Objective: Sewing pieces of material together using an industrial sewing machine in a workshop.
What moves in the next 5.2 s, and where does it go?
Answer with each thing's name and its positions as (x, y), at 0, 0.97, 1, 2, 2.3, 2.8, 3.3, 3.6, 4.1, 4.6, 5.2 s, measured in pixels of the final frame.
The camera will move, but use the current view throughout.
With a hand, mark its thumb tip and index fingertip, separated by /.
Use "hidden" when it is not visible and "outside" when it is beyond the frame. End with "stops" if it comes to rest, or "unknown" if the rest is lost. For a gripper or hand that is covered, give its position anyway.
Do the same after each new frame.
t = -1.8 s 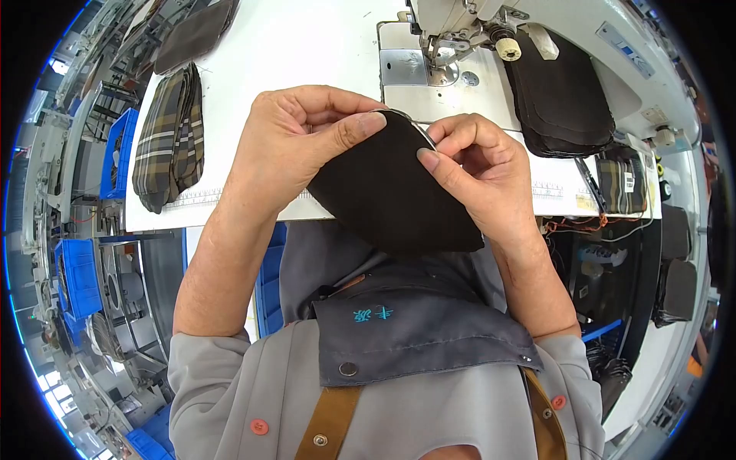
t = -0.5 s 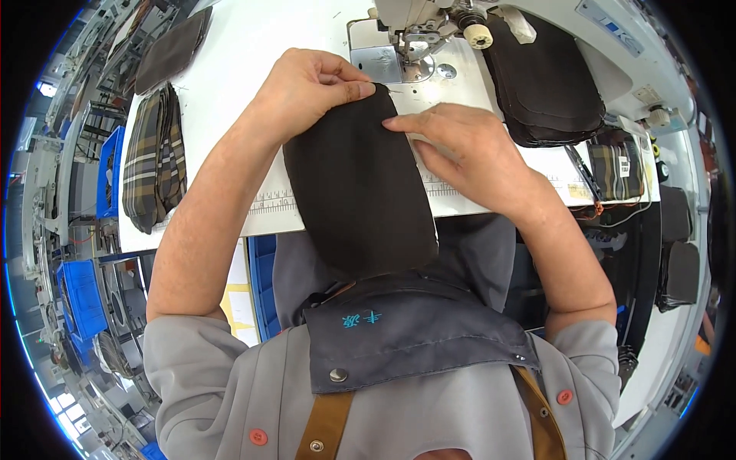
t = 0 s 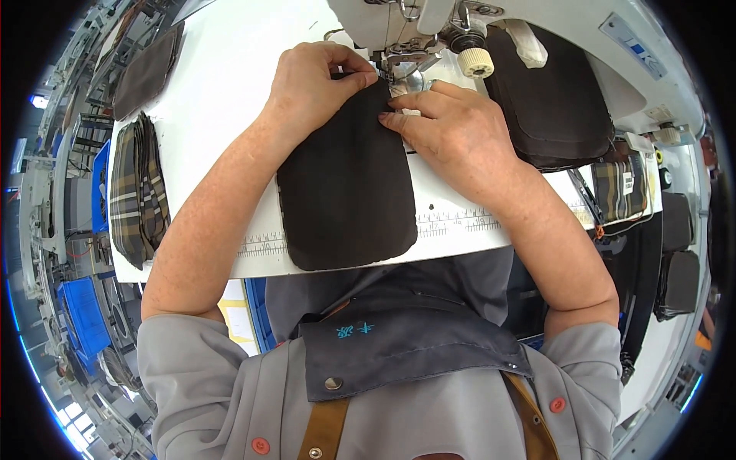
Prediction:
dark fabric panel with plaid reverse side: (347, 178) (345, 148) (348, 147) (344, 150) (342, 150) (345, 155) (343, 152) (343, 143) (340, 135) (334, 77) (325, 40)
left hand: (366, 79)/(358, 72) (353, 55)/(339, 38) (351, 56)/(339, 36) (375, 215)/(386, 207) (378, 220)/(386, 212) (376, 229)/(385, 224) (380, 222)/(380, 209) (361, 230)/(388, 210) (365, 228)/(395, 211) (358, 148)/(387, 137) (366, 93)/(382, 82)
right hand: (409, 133)/(394, 119) (411, 119)/(397, 102) (412, 121)/(398, 104) (404, 256)/(403, 228) (404, 256)/(404, 233) (417, 250)/(421, 237) (414, 216)/(407, 201) (420, 221)/(418, 213) (424, 225)/(426, 212) (422, 159)/(420, 146) (406, 123)/(404, 96)

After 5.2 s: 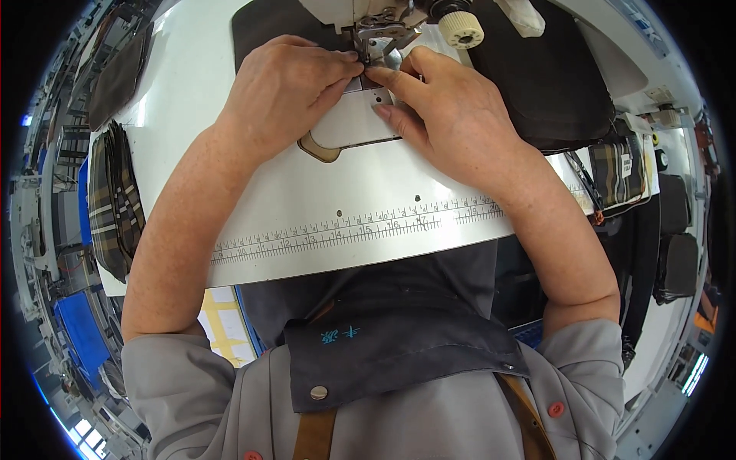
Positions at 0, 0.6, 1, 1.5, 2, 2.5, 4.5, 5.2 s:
dark fabric panel with plaid reverse side: (293, 25) (272, 72) (270, 94) (278, 115) (280, 112) (283, 102) (281, 106) (279, 84)
left hand: (341, 78)/(358, 66) (351, 86)/(351, 72) (335, 158)/(355, 64) (338, 141)/(366, 85) (335, 135)/(354, 82) (342, 136)/(365, 90) (334, 144)/(356, 121) (317, 127)/(356, 99)
right hand: (386, 108)/(383, 79) (388, 110)/(385, 81) (387, 114)/(382, 88) (377, 143)/(379, 106) (382, 137)/(386, 110) (402, 148)/(400, 137) (388, 133)/(391, 126) (395, 128)/(389, 110)

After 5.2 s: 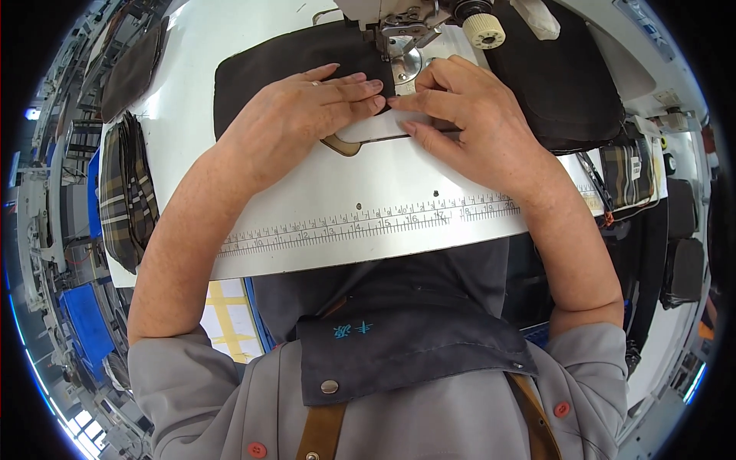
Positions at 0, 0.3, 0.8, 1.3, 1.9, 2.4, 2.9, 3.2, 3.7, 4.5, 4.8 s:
dark fabric panel with plaid reverse side: (299, 78) (296, 61) (291, 99) (299, 116) (327, 143) (341, 148) (343, 153) (342, 151) (340, 137) (337, 127) (338, 125)
left hand: (336, 121)/(375, 96) (336, 96)/(373, 72) (357, 90)/(373, 53) (363, 95)/(360, 61) (375, 118)/(348, 58) (369, 122)/(353, 70) (373, 117)/(385, 69) (368, 118)/(385, 76) (351, 99)/(380, 71) (374, 197)/(405, 161) (377, 203)/(410, 164)
right hand: (413, 125)/(407, 107) (408, 116)/(404, 87) (407, 113)/(403, 77) (409, 112)/(406, 79) (406, 118)/(401, 86) (405, 129)/(401, 82) (405, 144)/(411, 119) (404, 147)/(412, 117) (409, 125)/(416, 109) (418, 231)/(416, 208) (418, 232)/(419, 214)

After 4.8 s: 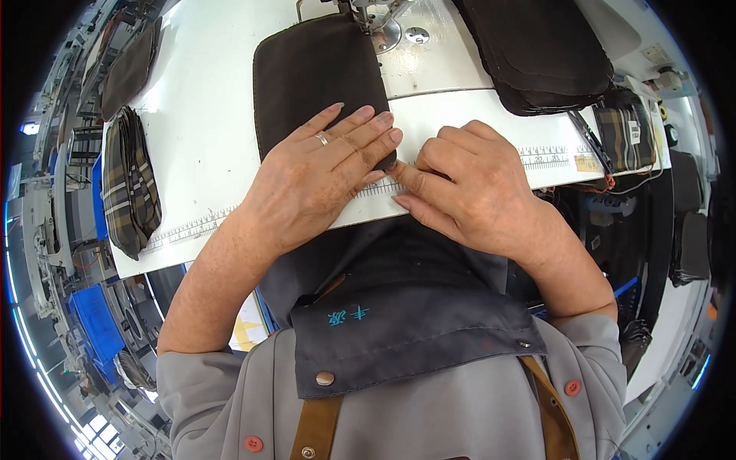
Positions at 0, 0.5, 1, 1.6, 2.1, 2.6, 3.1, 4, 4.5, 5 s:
dark fabric panel with plaid reverse side: (322, 97) (316, 75) (306, 27) (305, 25) (306, 27) (293, 12) (276, 55) (287, 89) (286, 77) (286, 68)
left hand: (367, 171)/(395, 129) (368, 141)/(393, 106) (359, 79)/(374, 55) (351, 84)/(367, 68) (341, 83)/(363, 69) (340, 57)/(356, 41) (353, 63)/(365, 41) (350, 85)/(367, 54) (346, 83)/(369, 52) (345, 81)/(371, 58)
right hand: (409, 198)/(408, 177) (408, 168)/(407, 145) (388, 105)/(393, 83) (395, 99)/(398, 85) (396, 84)/(395, 72) (388, 80)/(385, 51) (390, 79)/(386, 47) (389, 114)/(390, 91) (392, 113)/(397, 94) (392, 108)/(406, 94)

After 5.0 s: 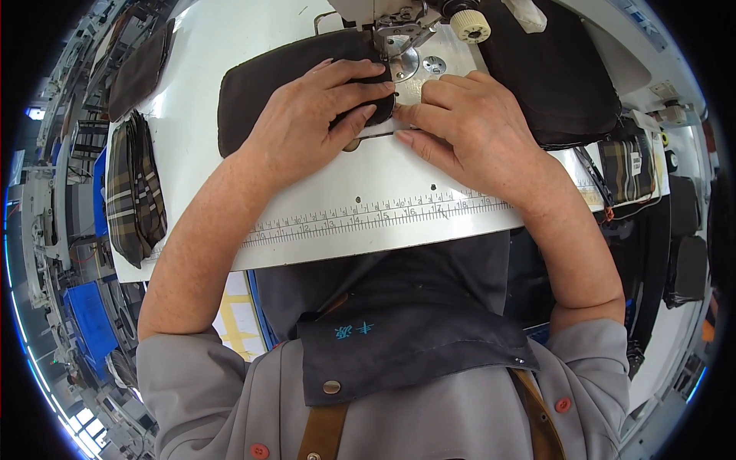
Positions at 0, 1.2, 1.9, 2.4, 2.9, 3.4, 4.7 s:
dark fabric panel with plaid reverse side: (304, 89) (297, 80) (294, 109) (325, 120) (315, 120) (300, 178) (293, 203)
left hand: (361, 106)/(388, 84) (333, 103)/(379, 88) (357, 81)/(372, 61) (375, 81)/(372, 57) (357, 81)/(352, 46) (360, 184)/(356, 110) (381, 246)/(372, 144)
right hand: (407, 138)/(421, 125) (413, 121)/(407, 100) (408, 115)/(405, 79) (435, 122)/(439, 114) (625, 155)/(631, 147) (622, 144)/(635, 136) outside

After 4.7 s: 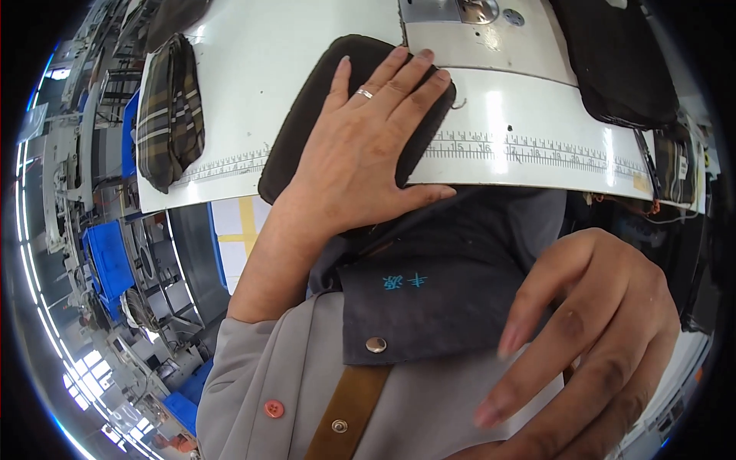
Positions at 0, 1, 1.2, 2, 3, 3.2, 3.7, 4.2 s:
dark fabric panel with plaid reverse side: (354, 124) (366, 107) (353, 95) outside hidden hidden hidden hidden
left hand: (441, 186)/(449, 75) (308, 96)/(351, 65) (335, 54)/(364, 32) outside outside outside stops
right hand: (551, 437)/(532, 434) (453, 122)/(468, 98) (466, 97)/(480, 85) (457, 124)/(457, 113) unknown

